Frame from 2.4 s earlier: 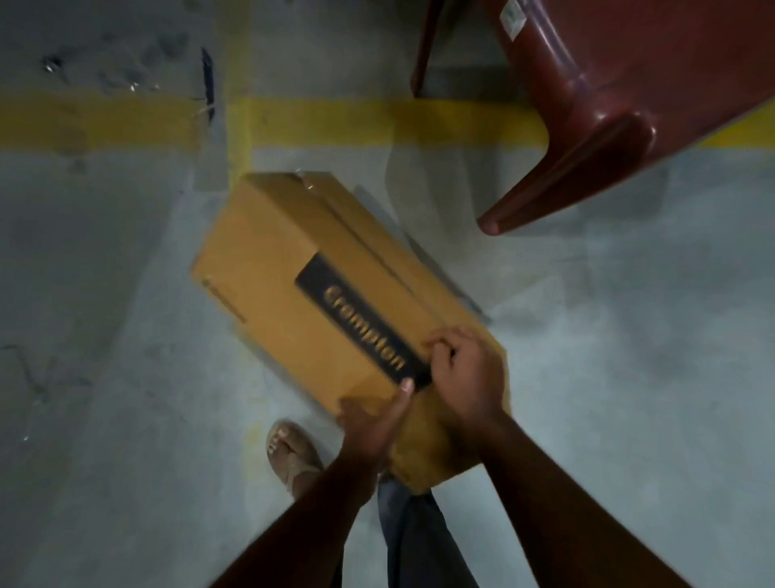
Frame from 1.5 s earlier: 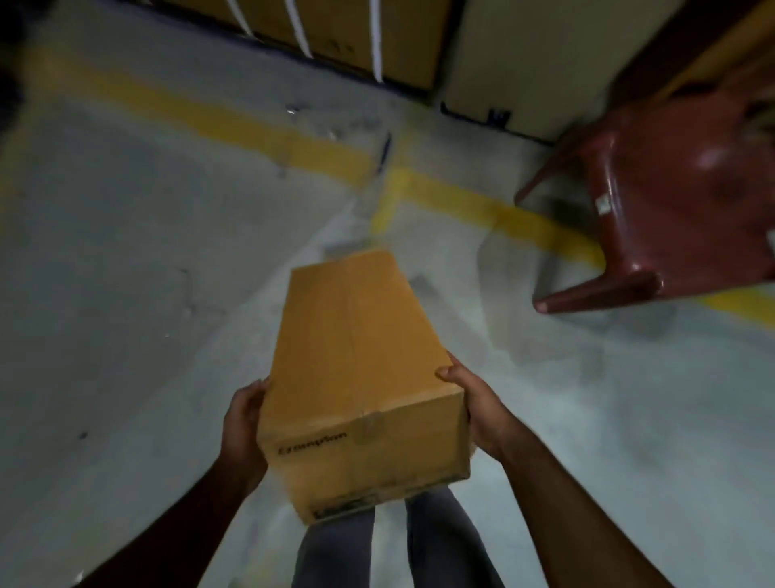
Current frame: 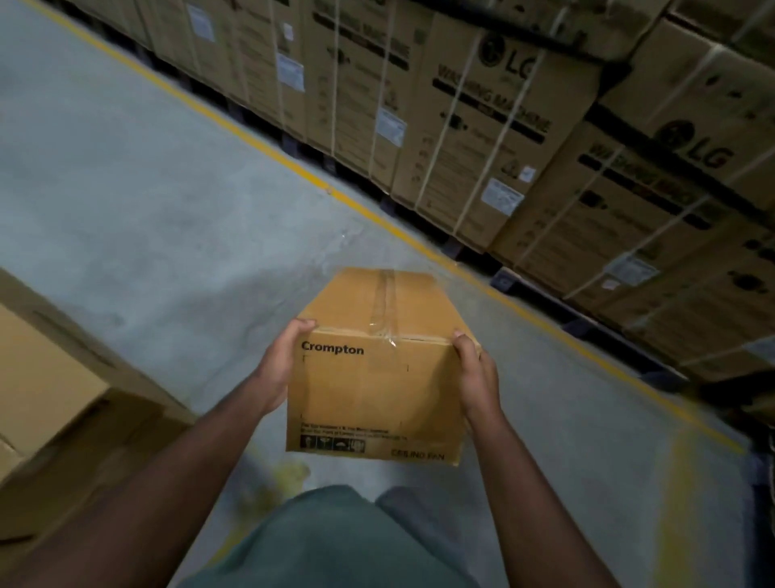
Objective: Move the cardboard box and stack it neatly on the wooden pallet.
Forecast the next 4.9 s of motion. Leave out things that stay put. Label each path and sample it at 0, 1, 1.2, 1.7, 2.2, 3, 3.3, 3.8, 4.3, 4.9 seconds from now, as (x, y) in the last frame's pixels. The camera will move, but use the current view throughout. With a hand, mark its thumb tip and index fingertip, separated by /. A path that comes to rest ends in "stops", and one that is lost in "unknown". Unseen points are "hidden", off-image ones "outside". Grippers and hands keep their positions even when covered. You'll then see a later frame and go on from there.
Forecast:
brown Crompton cardboard box: (378, 364) (155, 98) (89, 56) outside outside outside outside outside outside outside
left hand: (316, 325)/(330, 332) (85, 79)/(99, 79) (6, 30)/(25, 30) outside outside outside outside outside outside outside
right hand: (454, 333)/(449, 335) (171, 38)/(185, 62) outside/(118, 19) outside outside outside outside outside outside outside

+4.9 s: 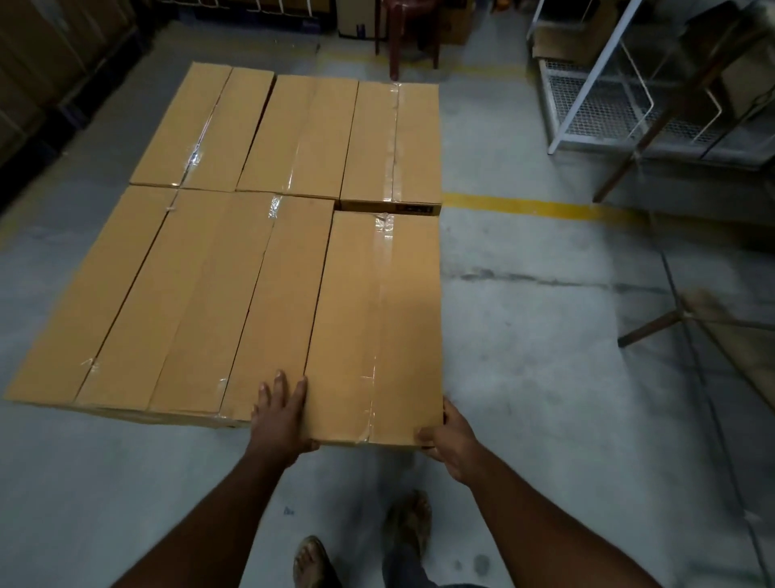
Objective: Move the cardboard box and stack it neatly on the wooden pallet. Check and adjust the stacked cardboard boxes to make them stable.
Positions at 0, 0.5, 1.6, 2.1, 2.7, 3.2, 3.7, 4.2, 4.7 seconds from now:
brown Crompton cardboard box: (300, 423) (300, 423) (300, 423) (300, 423) (300, 423) (300, 423) (300, 423) (416, 334) (414, 334)
left hand: (321, 444)/(297, 374) (316, 421)/(301, 372) (373, 416)/(366, 385) (513, 364)/(488, 338) (511, 259)/(491, 244) (497, 242)/(470, 242) (466, 266)/(446, 271) (430, 284)/(423, 279) (423, 283)/(421, 275)
right hand: (416, 439)/(427, 399) (404, 435)/(436, 393) (463, 421)/(464, 397) (574, 330)/(559, 315) (527, 213)/(510, 206) (484, 204)/(470, 197) (456, 254)/(440, 230) (424, 264)/(424, 241) (422, 265)/(423, 239)

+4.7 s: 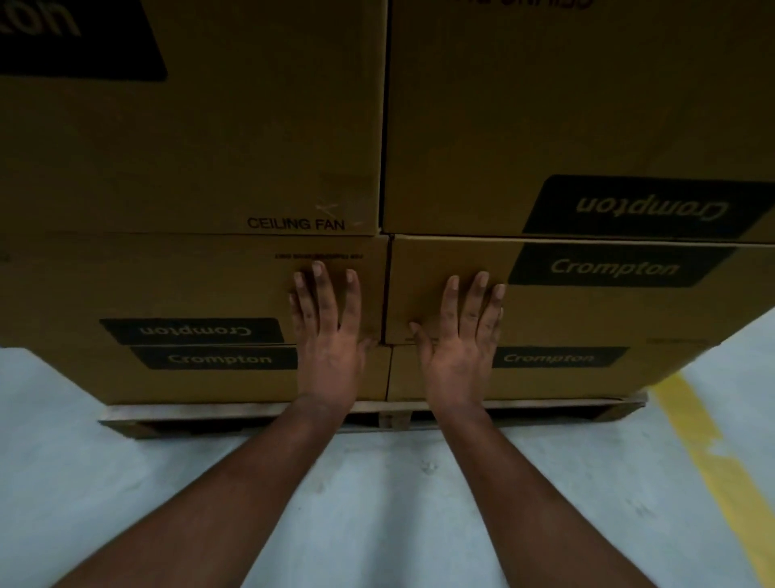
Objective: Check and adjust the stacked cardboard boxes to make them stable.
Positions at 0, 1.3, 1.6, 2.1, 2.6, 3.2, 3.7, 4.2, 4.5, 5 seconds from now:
brown Crompton cardboard box: (194, 115) (194, 115) (194, 115) (194, 115) (110, 92) (100, 78) (110, 75) (75, 51) (85, 74) (98, 101)
left hand: (372, 341)/(340, 268) (361, 366)/(366, 301) (355, 364)/(363, 302) (354, 357)/(351, 295) (371, 262)/(311, 155) (394, 183)/(369, 72) (441, 70)/outside (350, 53)/outside outside outside
right hand: (414, 323)/(463, 279) (430, 387)/(435, 332) (404, 378)/(425, 330) (389, 387)/(389, 331) (393, 259)/(450, 175) (406, 258)/(471, 157) (417, 226)/(494, 141) (370, 220)/(404, 149) (274, 226)/(325, 121) (31, 277)/outside

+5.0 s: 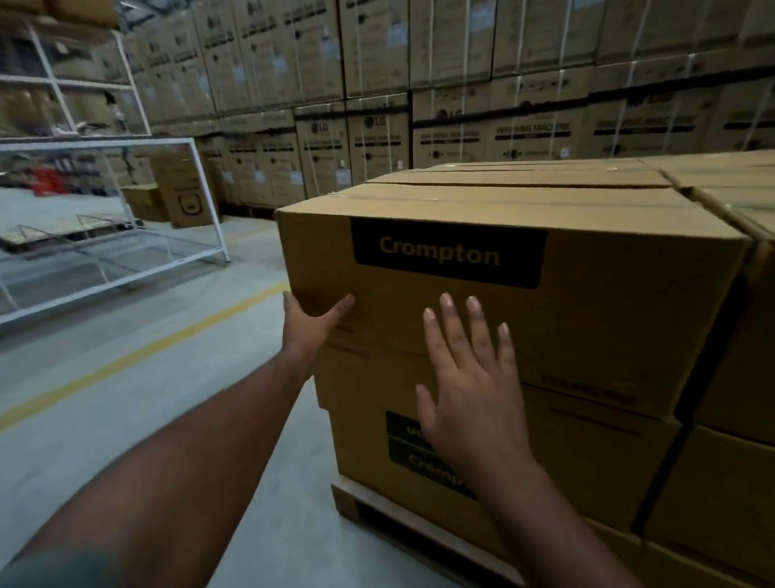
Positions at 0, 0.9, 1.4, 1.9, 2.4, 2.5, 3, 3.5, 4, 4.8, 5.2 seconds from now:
brown Crompton cardboard box: (484, 291) (505, 300) stops
brown Crompton cardboard box: (406, 400) (406, 400) (406, 400) (406, 400) (459, 408) (469, 413) (479, 412) (486, 416) (466, 411) stops
left hand: (352, 294)/(297, 285) (436, 371)/(354, 339) (508, 439)/(413, 393) (549, 482)/(449, 453) (397, 404)/(326, 390) (391, 399)/(325, 377) (387, 397)/(328, 371) (394, 398)/(337, 372) (522, 507)/(445, 453) outside/(621, 522) outside/(605, 530)
right hand: (416, 383)/(436, 307) (586, 479)/(701, 448) (634, 580)/outside (592, 567)/(688, 574) (511, 511)/(576, 480) (509, 507)/(578, 476) (495, 501)/(568, 467) (499, 500)/(574, 468) (610, 551)/(649, 524) outside outside

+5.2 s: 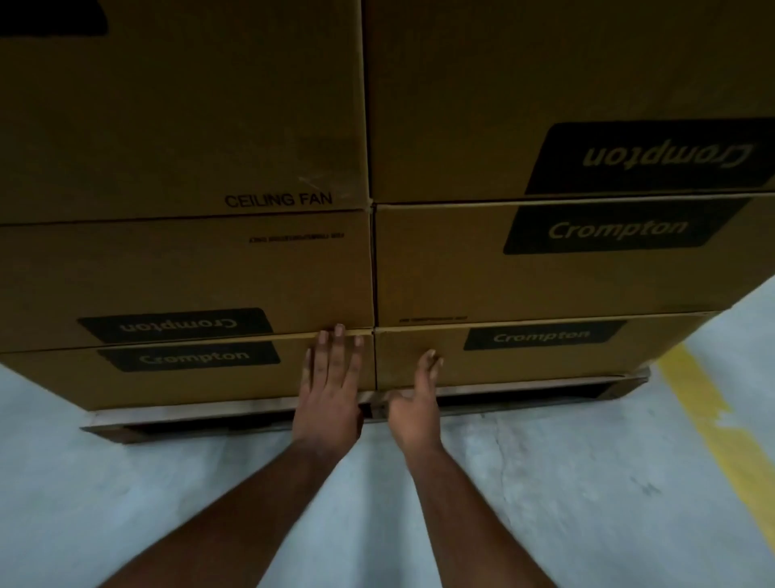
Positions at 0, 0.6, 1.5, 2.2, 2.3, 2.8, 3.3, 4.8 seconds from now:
left hand: (356, 416)/(348, 337) (304, 338)/(324, 229) unknown
right hand: (398, 395)/(431, 345) (526, 271)/(482, 225) unknown

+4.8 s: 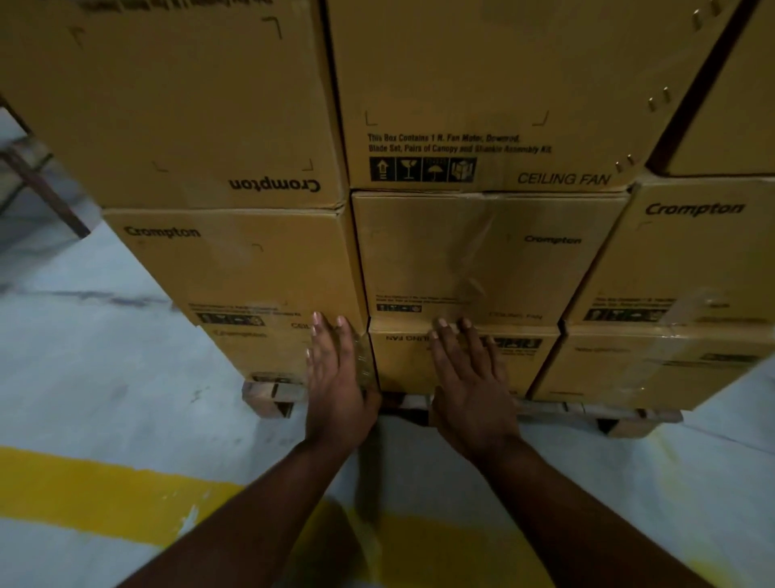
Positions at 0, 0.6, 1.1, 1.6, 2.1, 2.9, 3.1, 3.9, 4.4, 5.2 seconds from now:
left hand: (379, 388)/(333, 317) (370, 395)/(339, 327) (375, 395)/(336, 327) (378, 401)/(366, 332) (395, 395)/(371, 329) (427, 315)/(385, 273) (432, 307)/(396, 272) (509, 391)/(537, 318) (522, 401)/(538, 329) outside
right hand: (443, 395)/(442, 332) (443, 396)/(435, 334) (427, 402)/(429, 335) (430, 403)/(430, 333) (430, 395)/(428, 331) (503, 324)/(575, 293) (491, 314)/(568, 292) (545, 353)/(593, 341) (538, 363)/(586, 339) outside

